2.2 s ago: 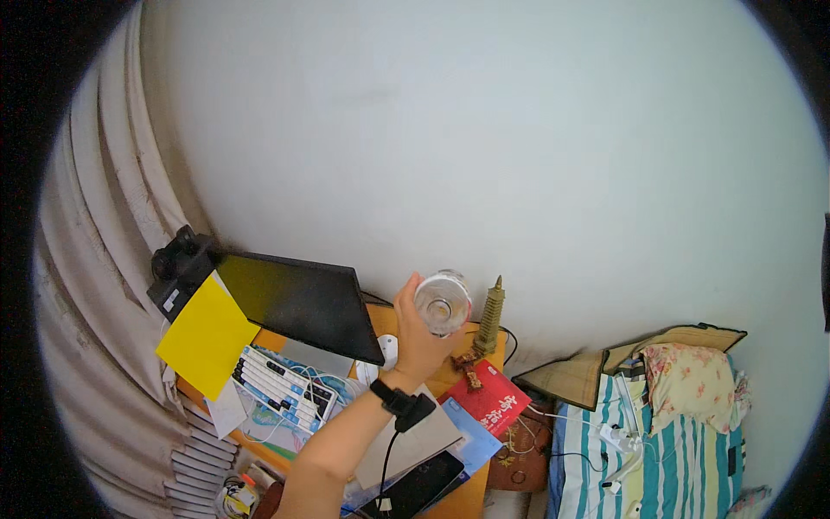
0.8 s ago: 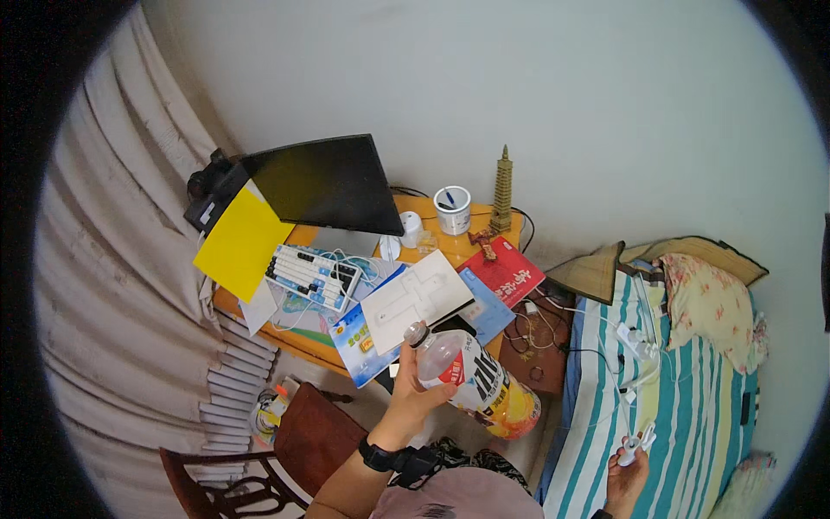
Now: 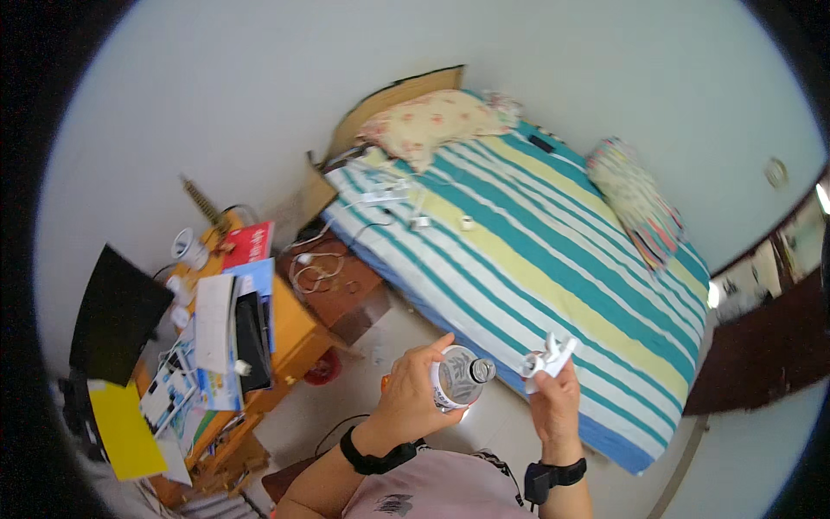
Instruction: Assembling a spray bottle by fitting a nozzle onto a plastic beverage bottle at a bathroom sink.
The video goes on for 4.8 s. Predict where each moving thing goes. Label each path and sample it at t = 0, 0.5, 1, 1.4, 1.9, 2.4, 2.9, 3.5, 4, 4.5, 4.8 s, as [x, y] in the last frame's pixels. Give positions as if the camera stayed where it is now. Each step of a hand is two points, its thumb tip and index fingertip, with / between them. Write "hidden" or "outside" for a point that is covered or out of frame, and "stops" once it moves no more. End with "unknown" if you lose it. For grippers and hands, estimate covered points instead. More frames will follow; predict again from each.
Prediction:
clear plastic beverage bottle with colorful label: [451, 379] [685, 423] [735, 432] [738, 468] [752, 471] [779, 425] [793, 376] [796, 295] [793, 260] [781, 226] [784, 221]
white trigger spray nozzle with tube: [549, 359] [716, 434] [712, 495] outside outside [753, 485] [781, 406] [788, 329] [791, 295] [784, 264] [788, 263]
left hand: [465, 404]/[443, 354] [674, 443]/[700, 399] [722, 446]/[744, 421] [744, 463]/[748, 443] [764, 455]/[759, 453] [784, 419]/[781, 407] [796, 374]/[794, 362] [797, 299]/[794, 284] [794, 264]/[791, 251] [783, 227]/[779, 217] [785, 223]/[782, 214]
right hand: [542, 370]/[551, 341] [715, 438]/[718, 425] [714, 497]/[713, 493] outside outside [755, 481]/[753, 481] [781, 405]/[779, 404] [788, 326]/[785, 327] [790, 291]/[789, 292] [784, 261]/[783, 262] [789, 262]/[788, 263]

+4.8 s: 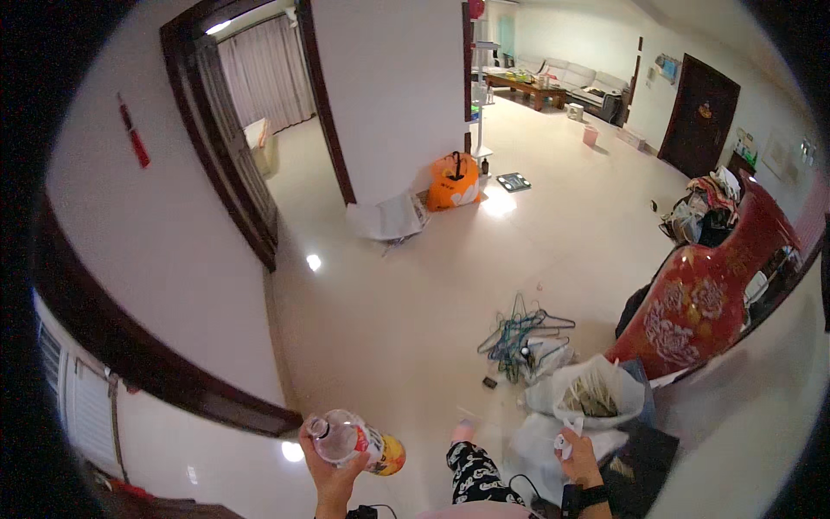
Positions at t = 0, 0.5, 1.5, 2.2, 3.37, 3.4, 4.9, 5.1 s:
clear plastic beverage bottle with colorful label: [354, 442] [353, 248] [521, 104] [664, 119] [794, 223] [796, 226] hidden hidden
white trigger spray nozzle with tube: [568, 436] [547, 247] [605, 172] [663, 218] [766, 277] [771, 281] hidden hidden
left hand: [366, 453]/[318, 415] [343, 234]/[324, 234] [531, 105]/[523, 102] [663, 121]/[663, 114] [793, 223]/[797, 222] [796, 226]/[799, 225] unknown
right hand: [567, 426]/[567, 427] [547, 238]/[547, 241] [604, 169]/[606, 170] [672, 222]/[671, 220] [770, 281]/[768, 282] [775, 285]/[773, 286] unknown

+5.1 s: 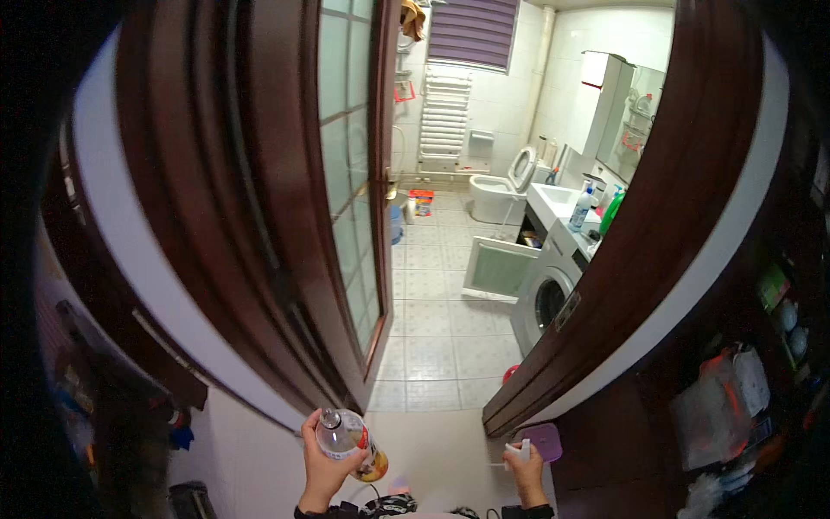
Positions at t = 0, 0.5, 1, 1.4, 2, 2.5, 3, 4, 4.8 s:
clear plastic beverage bottle with colorful label: [350, 444] [439, 221] [455, 168] [469, 143] [482, 145] [511, 140] [543, 130] [598, 174] [601, 177]
white trigger spray nozzle with tube: [517, 453] [514, 292] [517, 223] [538, 218] [510, 209] [519, 201] [569, 165] [606, 190] [607, 190]
left hand: [365, 452]/[321, 413] [452, 229]/[425, 207] [461, 168]/[444, 160] [471, 143]/[459, 136] [484, 145]/[476, 139] [512, 141]/[511, 137] [542, 133]/[545, 128] [597, 175]/[602, 173] [601, 178]/[605, 177]
right hand: [506, 451]/[514, 445] [506, 291]/[510, 291] [511, 221]/[514, 221] [537, 214]/[540, 216] [513, 206]/[511, 209] [522, 199]/[522, 203] [572, 162]/[576, 166] [613, 186]/[610, 190] [612, 188]/[610, 192]

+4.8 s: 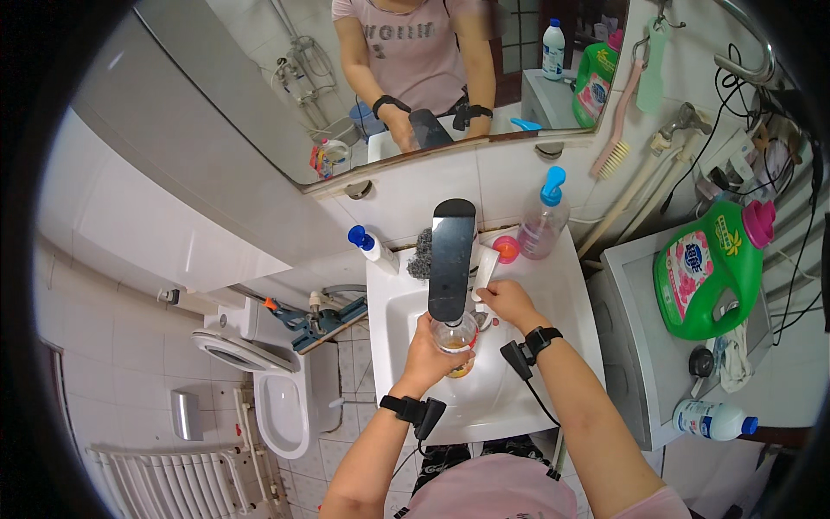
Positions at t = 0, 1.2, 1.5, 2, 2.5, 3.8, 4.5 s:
clear plastic beverage bottle with colorful label: [454, 341] [460, 335] [461, 335] [456, 339] [411, 355] [420, 385] [487, 386]
white trigger spray nozzle with tube: [485, 311] [487, 312] [488, 311] [485, 312] [496, 309] [566, 364] [624, 380]
left hand: [471, 351]/[439, 313] [477, 343]/[446, 307] [478, 343]/[446, 307] [474, 347]/[441, 310] [423, 366]/[385, 331] [437, 405]/[401, 362] [444, 358]/[468, 355]
right hand: [478, 289]/[486, 296] [484, 287]/[487, 295] [485, 286]/[487, 295] [482, 289]/[484, 297] [480, 280]/[477, 289] [574, 332]/[559, 340] [642, 345]/[626, 348]

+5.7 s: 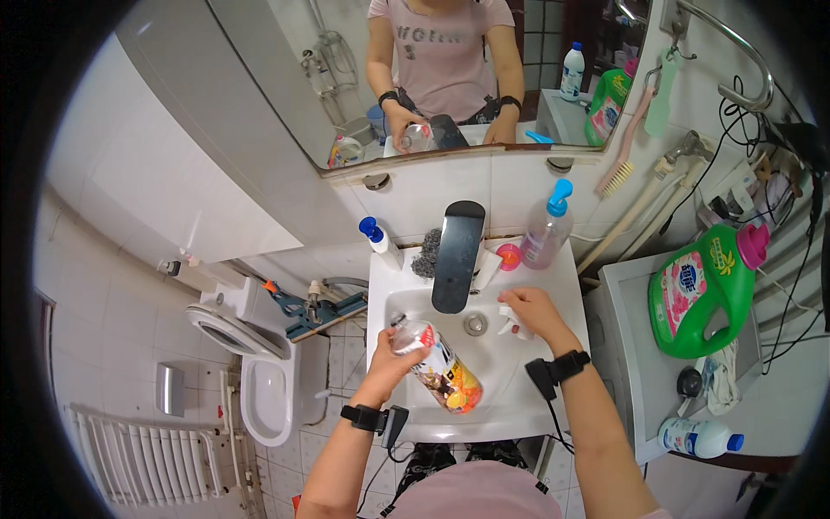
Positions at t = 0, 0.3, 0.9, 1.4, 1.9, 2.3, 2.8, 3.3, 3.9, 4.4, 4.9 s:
clear plastic beverage bottle with colorful label: [436, 363] [438, 356] [448, 340] [455, 333] [458, 330] [457, 332] [435, 340] [432, 361] [457, 366] [409, 366] [386, 377]
white trigger spray nozzle with tube: [514, 323] [495, 306] [491, 310] [491, 310] [493, 310] [494, 310] [510, 304] [586, 356] [620, 379] [634, 383] [635, 368]
left hand: [423, 343]/[405, 329] [450, 359]/[428, 318] [459, 344]/[439, 302] [464, 338]/[448, 295] [468, 336]/[457, 296] [466, 337]/[452, 295] [429, 343]/[408, 304] [433, 375]/[411, 328] [413, 351]/[431, 345] [416, 358]/[453, 359] [406, 363]/[448, 369]
right hand: [506, 286]/[503, 299] [481, 278]/[485, 294] [477, 289]/[485, 294] [481, 289]/[487, 291] [482, 287]/[486, 292] [481, 290]/[484, 294] [500, 276]/[495, 285] [597, 313]/[581, 318] [634, 338]/[617, 341] [657, 343]/[640, 342] [662, 338]/[642, 329]

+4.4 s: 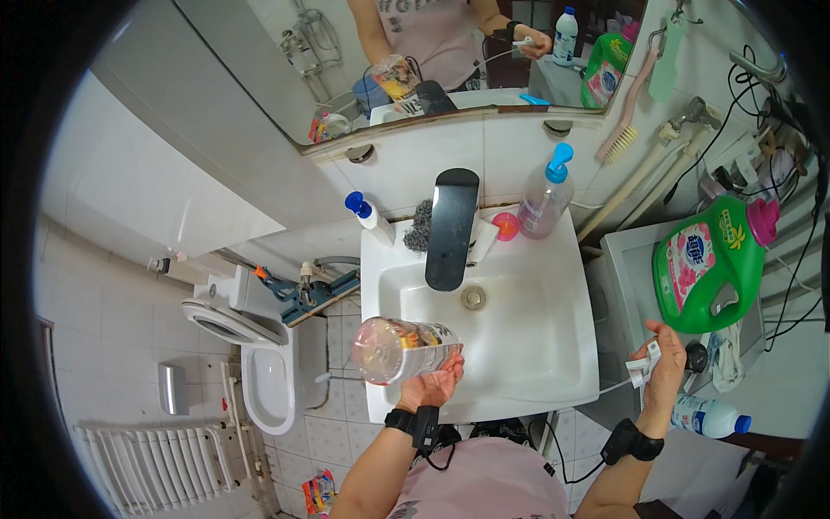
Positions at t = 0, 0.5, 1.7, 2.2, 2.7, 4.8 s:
clear plastic beverage bottle with colorful label: [406, 350] [382, 365] [386, 383] [388, 420] [394, 446] [418, 423]
white trigger spray nozzle with tube: [643, 365] [644, 348] [677, 378] [501, 419] [418, 419] [501, 388]
left hand: [413, 341]/[452, 341] [403, 349]/[447, 352] [393, 407]/[384, 349] [398, 436]/[398, 391] [403, 464]/[388, 410] [382, 409]/[384, 367]
right hand: [668, 322]/[649, 320] [673, 317]/[651, 307] [702, 367]/[710, 322] [493, 421]/[520, 366] [413, 450]/[420, 378] [479, 416]/[505, 364]

